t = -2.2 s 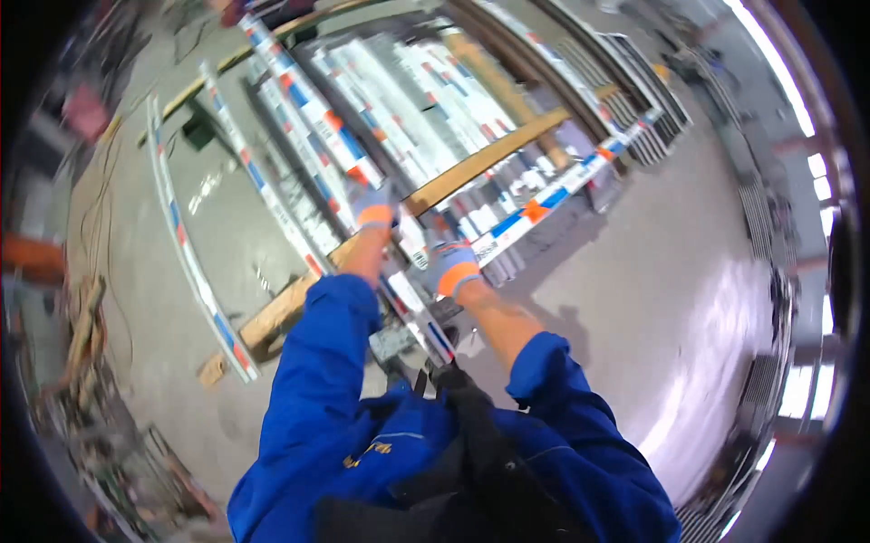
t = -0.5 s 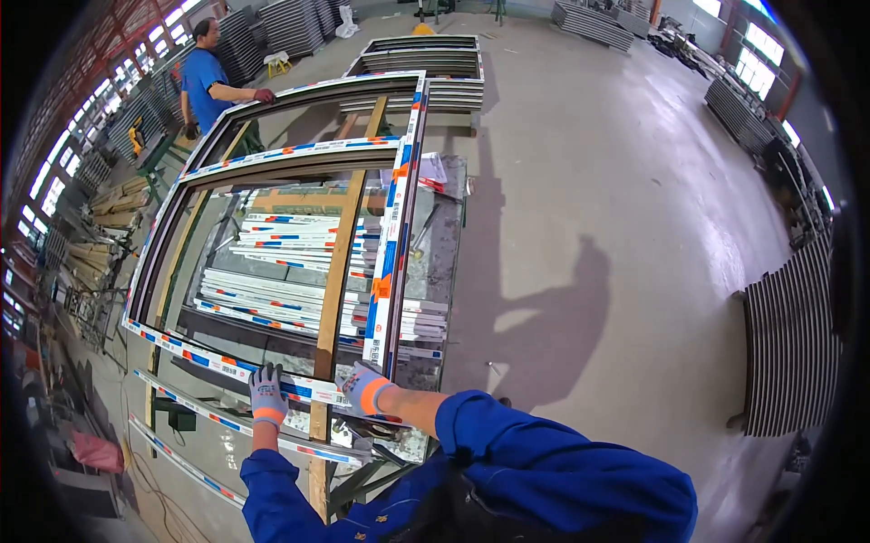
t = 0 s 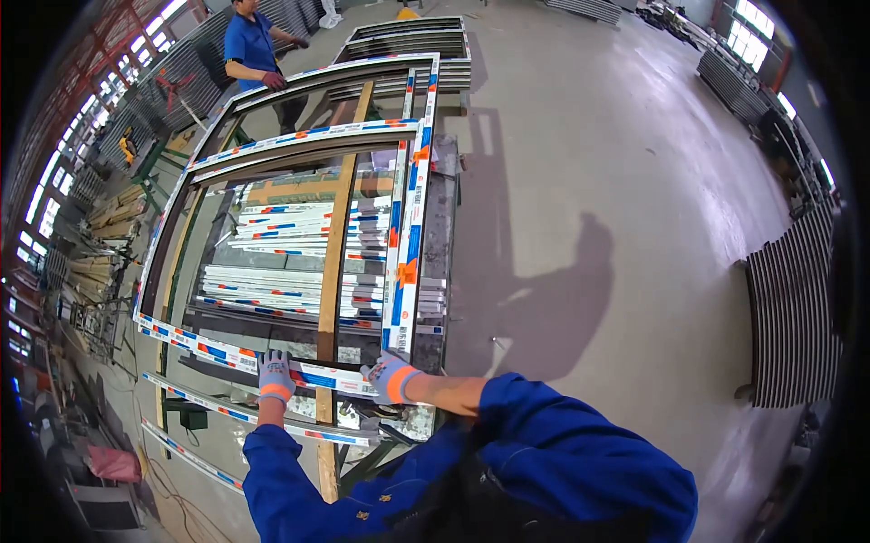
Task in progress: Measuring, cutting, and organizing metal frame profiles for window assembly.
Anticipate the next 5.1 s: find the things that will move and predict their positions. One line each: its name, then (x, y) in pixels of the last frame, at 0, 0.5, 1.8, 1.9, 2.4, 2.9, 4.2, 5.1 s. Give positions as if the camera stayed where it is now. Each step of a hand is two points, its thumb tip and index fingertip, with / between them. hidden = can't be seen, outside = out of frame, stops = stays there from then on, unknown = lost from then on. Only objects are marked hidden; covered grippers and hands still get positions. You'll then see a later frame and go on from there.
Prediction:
large window frame with printed protective tape: (302, 183) (352, 175) (270, 247) (277, 246) (268, 246) (257, 245) (220, 270) (233, 306)
left hand: (288, 376)/(284, 358) (268, 371)/(261, 359) (242, 347)/(247, 330) (241, 347)/(247, 329) (238, 333)/(245, 323) (205, 284)/(201, 278) (173, 267)/(165, 265) (192, 355)/(183, 351)
right hand: (379, 399)/(368, 370) (415, 407)/(416, 390) (243, 345)/(255, 334) (244, 339)/(254, 328) (241, 324)/(248, 316) (230, 332)/(233, 321) (198, 340)/(201, 342) (221, 367)/(237, 372)

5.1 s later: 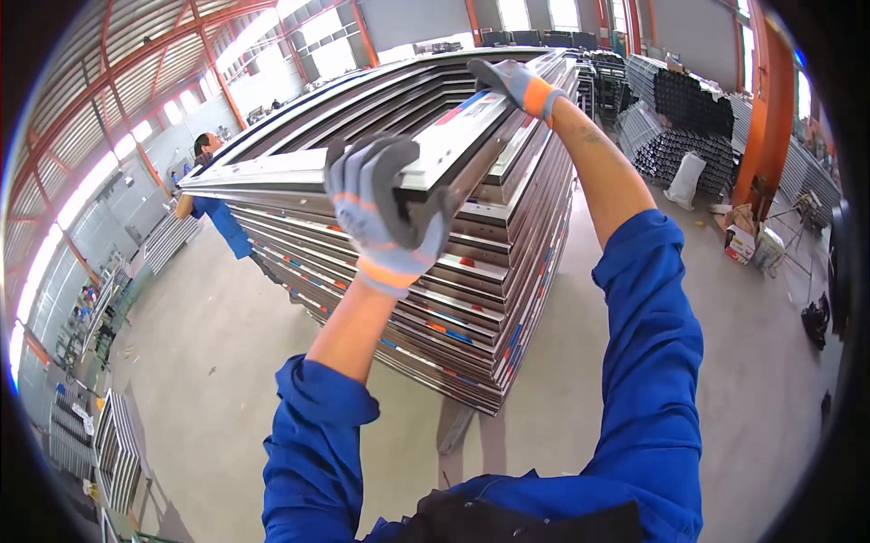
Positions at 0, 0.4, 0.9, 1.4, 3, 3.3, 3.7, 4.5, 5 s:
large window frame with printed protective tape: (374, 109) (396, 85) (381, 81) (381, 81) hidden hidden hidden hidden hidden
left hand: (444, 193)/(421, 149) (518, 113)/(498, 80) (458, 227)/(449, 203) outside outside outside unknown
right hand: (480, 74)/(491, 89) (498, 80)/(486, 75) (515, 65)/(497, 67) (343, 290)/(345, 295) (191, 472)/(195, 473) (151, 497)/(154, 500) (140, 516)/(143, 518) outside/(140, 542) (141, 534)/(142, 533)

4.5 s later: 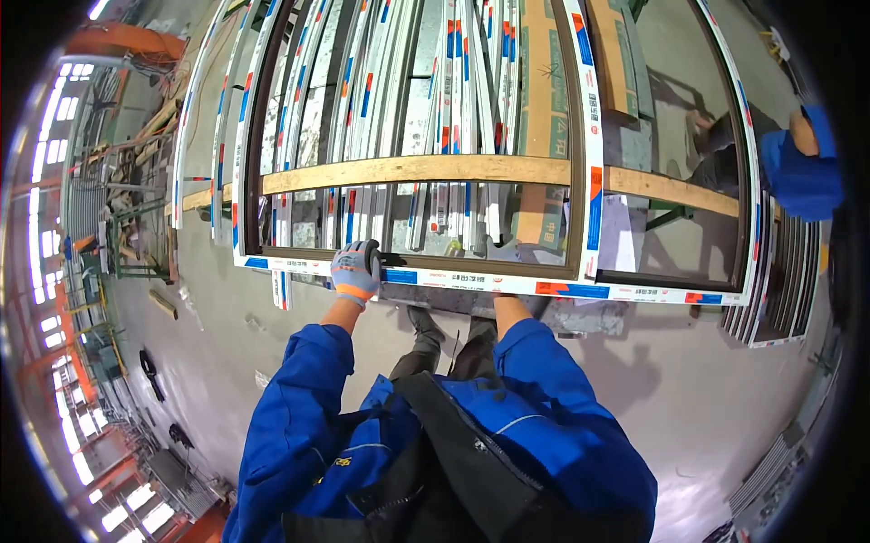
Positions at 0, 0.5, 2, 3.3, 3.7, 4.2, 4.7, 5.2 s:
large window frame with printed protective tape: (483, 115) (494, 154) (494, 154) (506, 181) (440, 145) (401, 142) (388, 112) (275, 146)
left hand: (366, 260)/(364, 253) (406, 289)/(401, 272) (352, 256)/(346, 237) (355, 268)/(352, 240) (379, 265)/(369, 246) (388, 275)/(374, 244) (304, 340)/(301, 334) (263, 325)/(266, 328)
right hand: (477, 238)/(495, 235) (483, 298)/(496, 289) (499, 265)/(515, 246) (528, 273)/(530, 259) (494, 285)/(511, 247) (503, 271)/(511, 236) (453, 275)/(482, 249) (270, 241)/(282, 231)

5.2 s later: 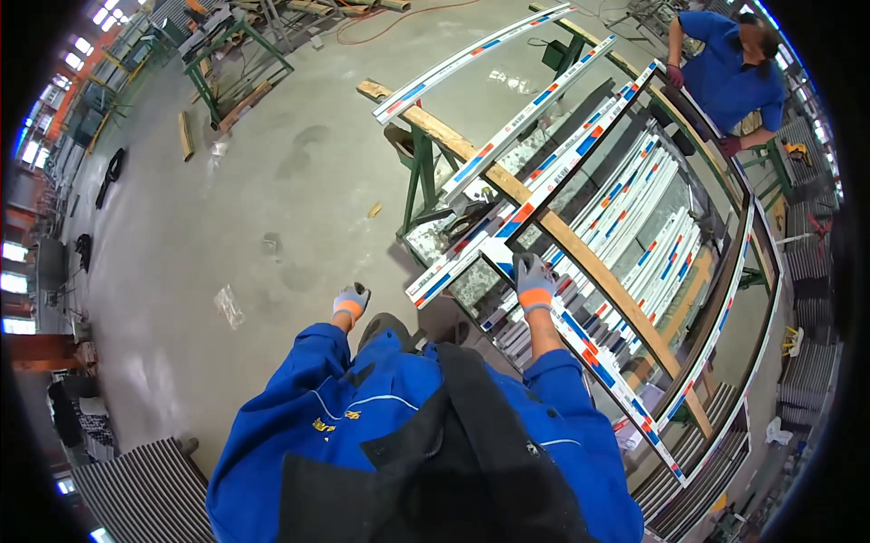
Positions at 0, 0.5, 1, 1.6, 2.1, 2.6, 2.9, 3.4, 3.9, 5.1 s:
large window frame with printed protective tape: (659, 258) (659, 207) (657, 192) (666, 187) (675, 205) (685, 209) stops
long white glazing strip with peeling tape: hidden hidden (463, 58) (464, 43) (531, 118) (490, 252) (584, 209) (642, 164) (622, 155) (609, 177)
long white glazing strip: hidden hidden hidden hidden hidden hidden hidden (544, 90) (539, 99) (567, 228)
left hand: (368, 291)/(361, 294) (383, 118)/(371, 113) (393, 120)/(384, 114) (385, 122)/(374, 123) (348, 207)/(339, 199) (344, 130)/(347, 123) (426, 86)/(418, 54) (452, 194)/(454, 170) (459, 182)/(459, 175) (325, 190)/(329, 183)
right hand: (521, 262)/(528, 262) (521, 264)/(531, 265) (527, 267)/(534, 274) (527, 269)/(534, 276) (528, 261)/(558, 256) (621, 394)/(637, 390) (553, 413)/(567, 426) (576, 238)/(575, 254) (548, 227)/(571, 232) (668, 275)/(701, 261)

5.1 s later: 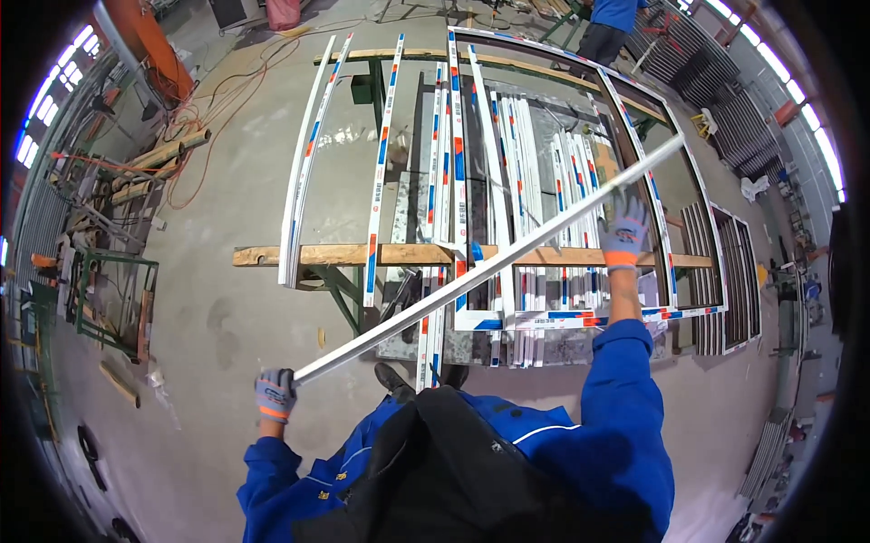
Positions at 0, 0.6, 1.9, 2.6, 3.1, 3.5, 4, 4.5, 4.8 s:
large window frame with printed protective tape: (578, 170) (578, 170) (626, 184) (611, 173) (610, 176) (607, 171) stops
long white glazing strip: (503, 258) (535, 240) (619, 198) stops
left hand: (289, 381)/(288, 374) (289, 266)/(278, 236) (452, 269)/(432, 250) (453, 241)/(432, 227) stops
right hand: (603, 220)/(621, 188) (626, 344)/(640, 341) (546, 274)/(560, 261) (487, 306)/(504, 286) (488, 306)/(502, 289) (486, 306)/(502, 291) (487, 308)/(502, 288) (496, 299)/(511, 280) (491, 286)/(502, 271)

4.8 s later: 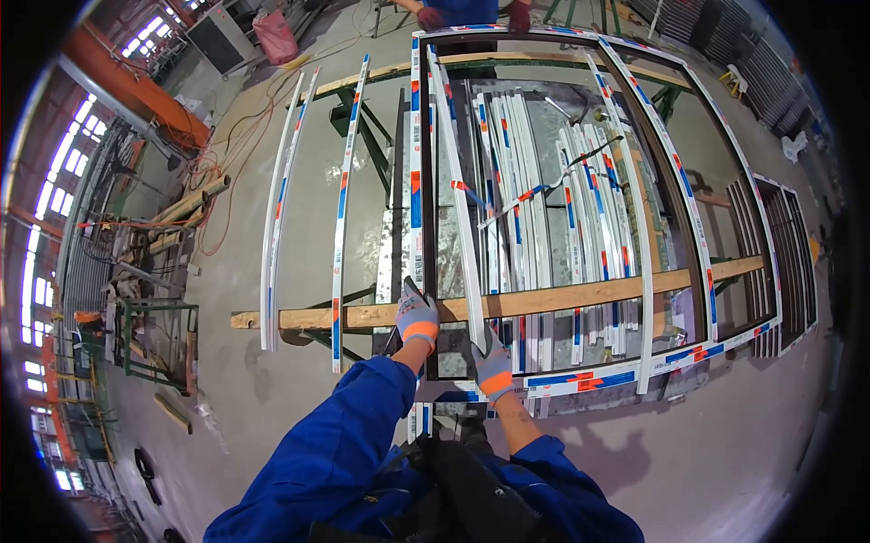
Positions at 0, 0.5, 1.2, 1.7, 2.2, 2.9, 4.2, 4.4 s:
large window frame with printed protective tape: (587, 201) (583, 199) (560, 234) (560, 246) (555, 244) (530, 264) (548, 264) (543, 271)
long white glazing strip with peeling tape: (459, 193) (446, 188) (461, 222) (474, 244) (480, 233) (486, 253) hidden hidden
left hand: (426, 296)/(404, 284) (426, 293)/(405, 280) (422, 285)/(403, 277) (428, 290)/(413, 285) (408, 321)/(406, 311) (362, 452)/(363, 446) (421, 302)/(399, 271) (396, 302)/(381, 275)
right hand: (469, 345)/(486, 325) (454, 337)/(470, 315) (465, 324)/(480, 308) (468, 325)/(482, 312) (472, 342)/(496, 324) (443, 327)/(472, 315) (500, 435)/(507, 426) (632, 407)/(638, 399)

